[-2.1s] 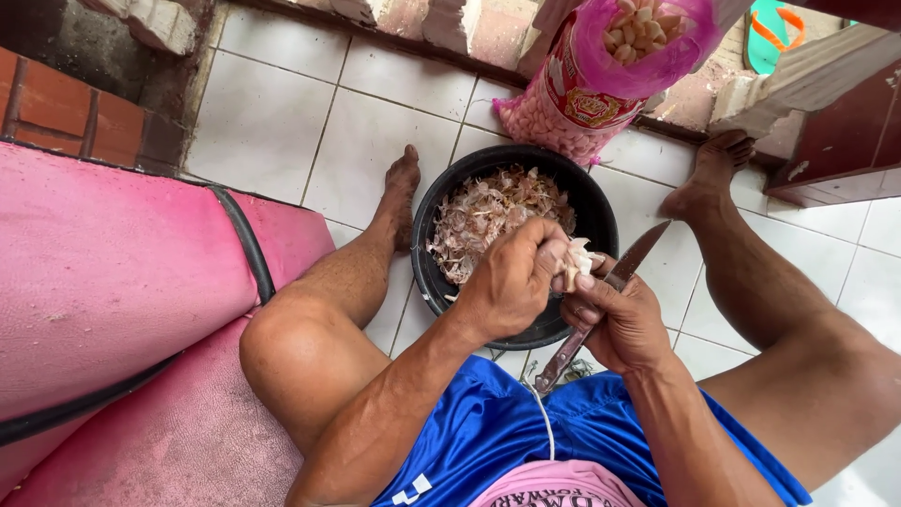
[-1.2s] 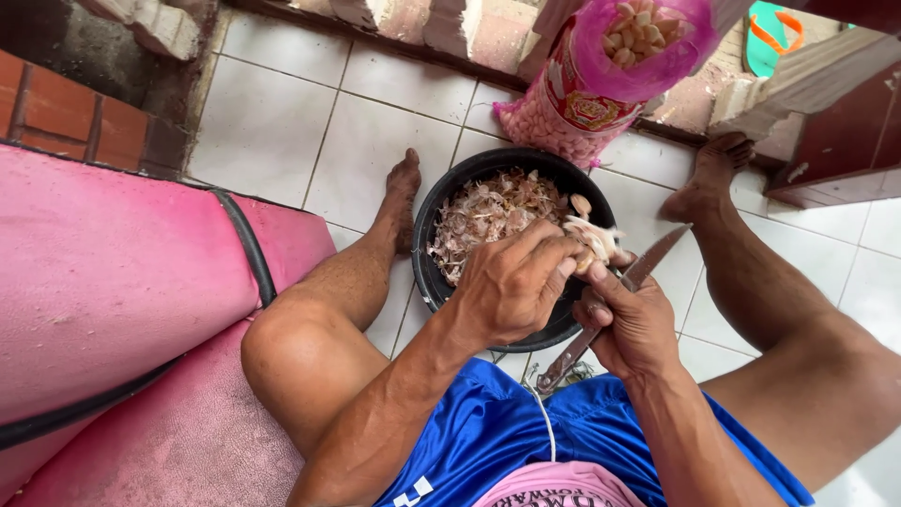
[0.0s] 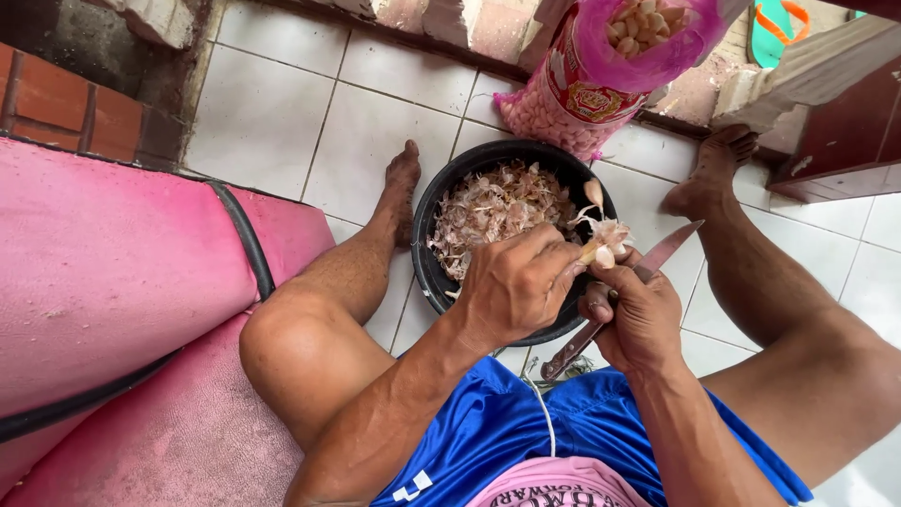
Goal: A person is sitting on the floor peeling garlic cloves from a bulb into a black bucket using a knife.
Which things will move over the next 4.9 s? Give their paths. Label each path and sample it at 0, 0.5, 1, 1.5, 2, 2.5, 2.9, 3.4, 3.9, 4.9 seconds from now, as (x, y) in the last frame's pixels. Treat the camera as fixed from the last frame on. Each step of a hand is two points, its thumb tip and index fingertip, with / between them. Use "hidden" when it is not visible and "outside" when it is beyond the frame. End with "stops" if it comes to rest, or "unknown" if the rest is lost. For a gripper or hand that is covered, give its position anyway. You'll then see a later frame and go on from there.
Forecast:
knife with brown handle: (622, 293) (608, 297) (611, 294) (617, 292) (628, 291) (627, 285) (621, 291) (633, 264) (683, 108) (612, 306)
garlic clove with papery husk: (604, 244) (585, 250) (577, 241) (578, 250) (574, 254) (579, 247) (583, 246) (603, 226) hidden hidden
small garlic clove: hidden hidden hidden hidden hidden hidden (549, 260) (538, 232) (529, 209) (572, 279)
left hand: (579, 256)/(577, 260) (568, 265)/(558, 267) (583, 255)/(573, 246) (564, 234)/(565, 254) (572, 246)/(565, 258) (578, 255)/(579, 245) (574, 251)/(574, 242) (513, 238)/(509, 211) (536, 220)/(539, 199) (571, 261)/(578, 253)
right hand: (594, 262)/(596, 255) (579, 269)/(583, 272) (579, 262)/(581, 266) (585, 268)/(593, 252) (576, 276)/(589, 261) (587, 265)/(601, 242) (572, 267)/(589, 246) (596, 239)/(604, 221) (650, 54)/(679, 9) (583, 270)/(578, 267)

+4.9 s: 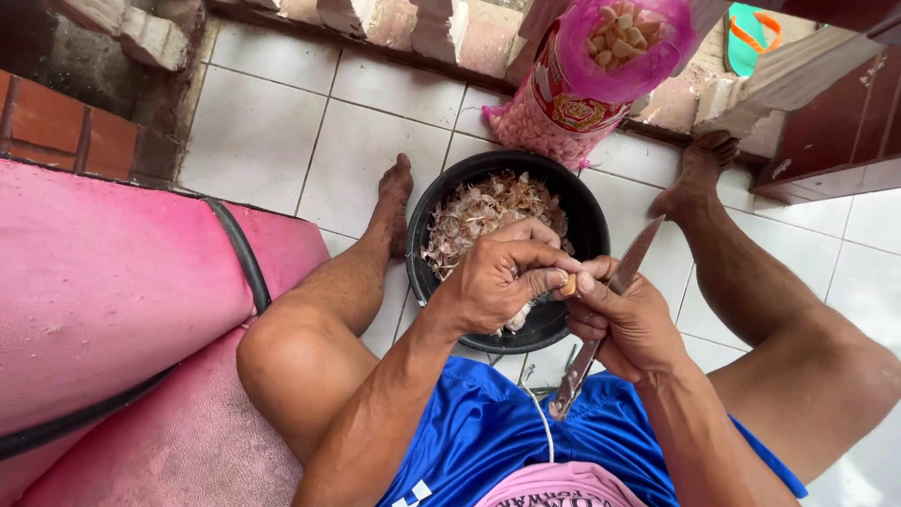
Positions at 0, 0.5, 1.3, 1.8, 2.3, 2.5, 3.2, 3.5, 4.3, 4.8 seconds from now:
knife with brown handle: (607, 310) (619, 297) (619, 293) (611, 303) (609, 309) (610, 307) (620, 298) (625, 298) (618, 293) (608, 277)
small garlic clove: (567, 284) (576, 266) (585, 260) (573, 278) (576, 279) (569, 277) (576, 279) (576, 273) (577, 272) (567, 251)
left hand: (566, 267)/(571, 259) (569, 266)/(572, 268) (574, 266)/(568, 266) (563, 273)/(550, 277) (576, 288)/(578, 242) (568, 278)/(571, 266) (566, 266)/(569, 285) (561, 271)/(564, 291) (526, 262)/(525, 264) (554, 237)/(558, 240)
right hand: (577, 276)/(573, 273) (584, 266)/(579, 252) (584, 264)/(591, 250) (569, 280)/(575, 266) (576, 283)/(580, 270) (566, 288)/(568, 268) (586, 274)/(580, 262) (579, 281)/(577, 266) (585, 273)/(583, 256) (567, 261)/(572, 251)

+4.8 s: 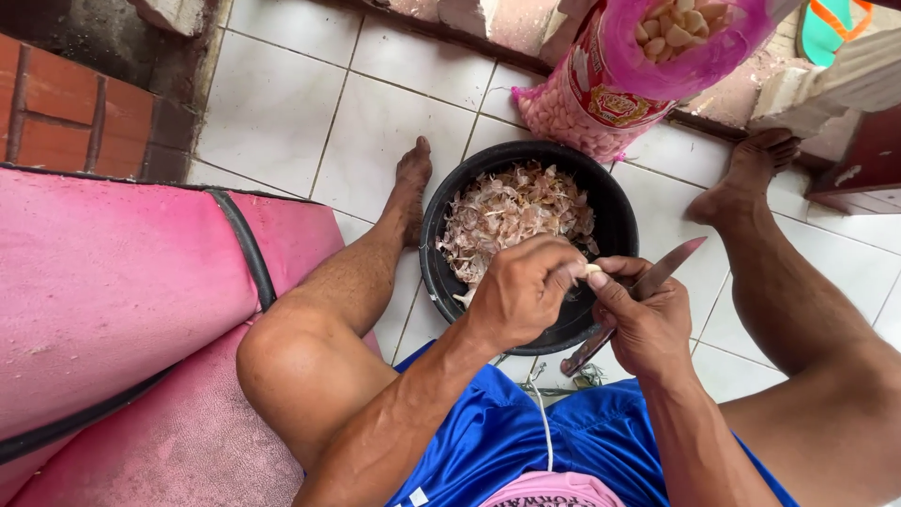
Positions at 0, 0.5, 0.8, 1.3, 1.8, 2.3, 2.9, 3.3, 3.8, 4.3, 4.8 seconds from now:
knife with brown handle: (633, 300) (719, 181) (734, 128) (625, 298) (612, 299) (610, 303) (624, 295) (628, 304) (639, 284) (637, 279) (634, 297)
whole garlic bulb: hidden hidden (477, 300) (477, 300) (502, 292) (534, 281) (581, 265) (591, 276) (590, 273) (582, 266) (558, 251)
left hand: (578, 260)/(582, 261) (510, 243)/(512, 231) (497, 225)/(489, 237) (480, 244)/(484, 243) (469, 284)/(463, 290) (504, 273)/(467, 249) (574, 280)/(579, 240) (583, 298)/(588, 258) (583, 295)/(591, 237) (594, 287)/(603, 228) (577, 285)/(575, 216)
right hand: (590, 278)/(596, 267) (683, 143)/(676, 151) (705, 90)/(710, 74) (594, 266)/(596, 272) (578, 277)/(584, 274) (575, 280)/(577, 278) (585, 289)/(590, 239) (595, 297)/(602, 249) (608, 279)/(599, 236) (599, 255)/(594, 237) (610, 286)/(614, 284)

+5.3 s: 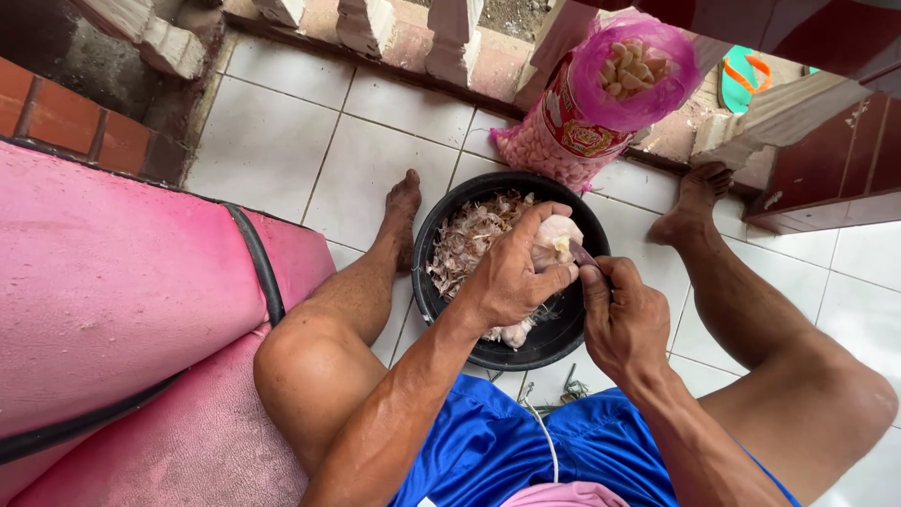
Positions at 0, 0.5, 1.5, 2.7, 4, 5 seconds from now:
knife with brown handle: (605, 275) (599, 271) (587, 263) (601, 286) (613, 299) (602, 303)
whole garlic bulb: (556, 239) (562, 282) (547, 253) (570, 243) (581, 269) (580, 269)
left hand: (568, 273)/(566, 215) (575, 310)/(575, 275) (557, 282)/(550, 231) (546, 250)/(539, 249) (513, 234)/(528, 210) (540, 229)/(540, 220)
right hand: (591, 269)/(591, 274) (582, 195)/(586, 204) (568, 263)/(571, 258) (577, 258)/(592, 235) (598, 286)/(586, 240) (618, 264)/(577, 241)

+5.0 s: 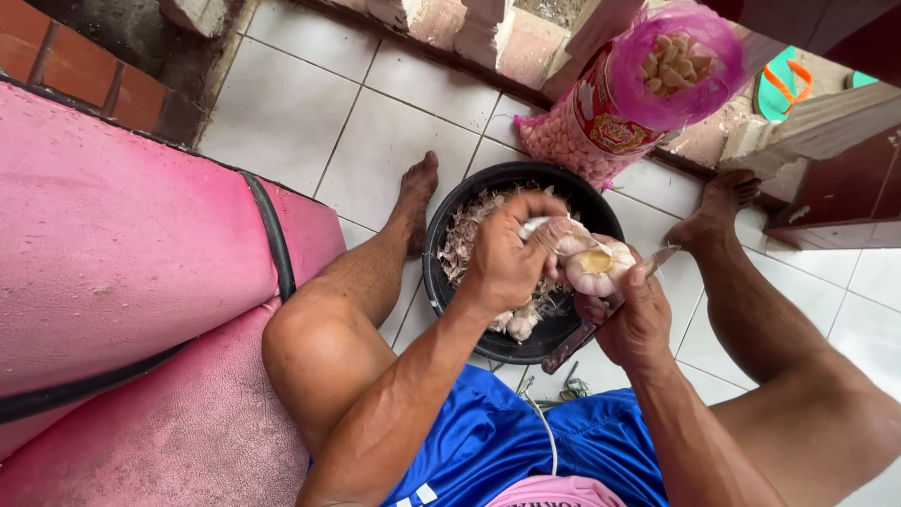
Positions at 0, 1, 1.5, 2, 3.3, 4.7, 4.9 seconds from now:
knife with brown handle: (617, 303) (616, 299) (629, 289) (622, 291) (583, 291) (638, 291) (634, 283)
whole garlic bulb: (600, 268) (584, 247) (582, 261) (584, 265) (565, 231) (529, 260) (524, 248)
left hand: (562, 223)/(562, 213) (582, 260)/(583, 225) (580, 275)/(583, 241) (578, 277)/(580, 245) (575, 246)/(571, 204) (550, 271)/(576, 245) (553, 259)/(539, 230)
right hand: (637, 264)/(596, 237) (591, 269)/(589, 238) (586, 273)/(595, 242) (575, 289)/(588, 239) (535, 264)/(550, 255) (608, 281)/(602, 247) (604, 253)/(616, 232)

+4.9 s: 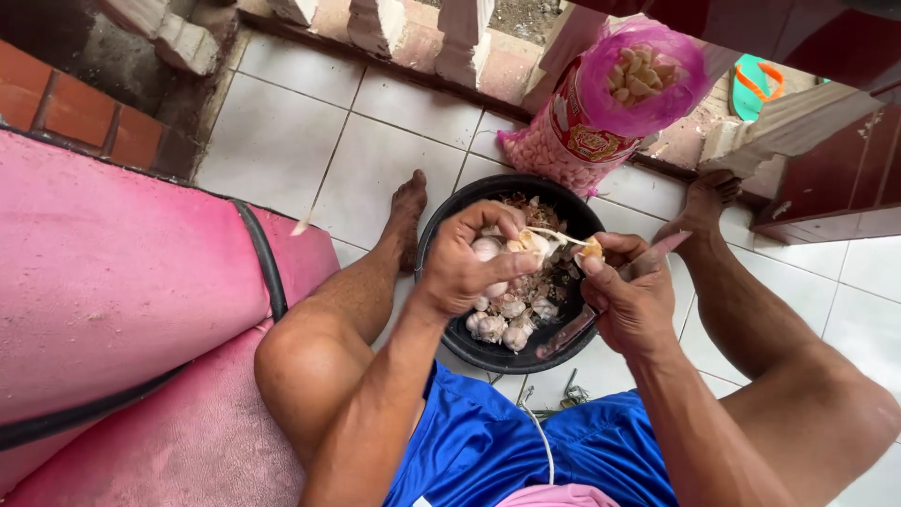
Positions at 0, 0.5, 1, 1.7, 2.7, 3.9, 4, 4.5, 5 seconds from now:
knife with brown handle: (617, 286) (608, 335) (611, 319) (569, 266) (579, 289) (583, 303) (586, 290) (603, 315) (621, 306)
whole garlic bulb: (504, 256) (563, 294) (559, 269) (542, 257) (579, 266) (558, 285) (554, 271) (518, 272) (550, 295)
left hand: (532, 265)/(517, 238) (588, 292)/(591, 269) (576, 273)/(573, 254) (539, 238)/(541, 235) (353, 225)/(351, 226) (556, 252)/(543, 234) (592, 285)/(564, 246) (549, 290)/(543, 250) (579, 285)/(577, 273)
right hand: (586, 258)/(596, 237) (605, 287)/(621, 280) (627, 266)/(593, 259) (569, 259)/(551, 275) (586, 246)/(570, 244) (566, 270)/(561, 256) (563, 267)/(559, 249) (600, 278)/(593, 259) (577, 272)/(575, 284)

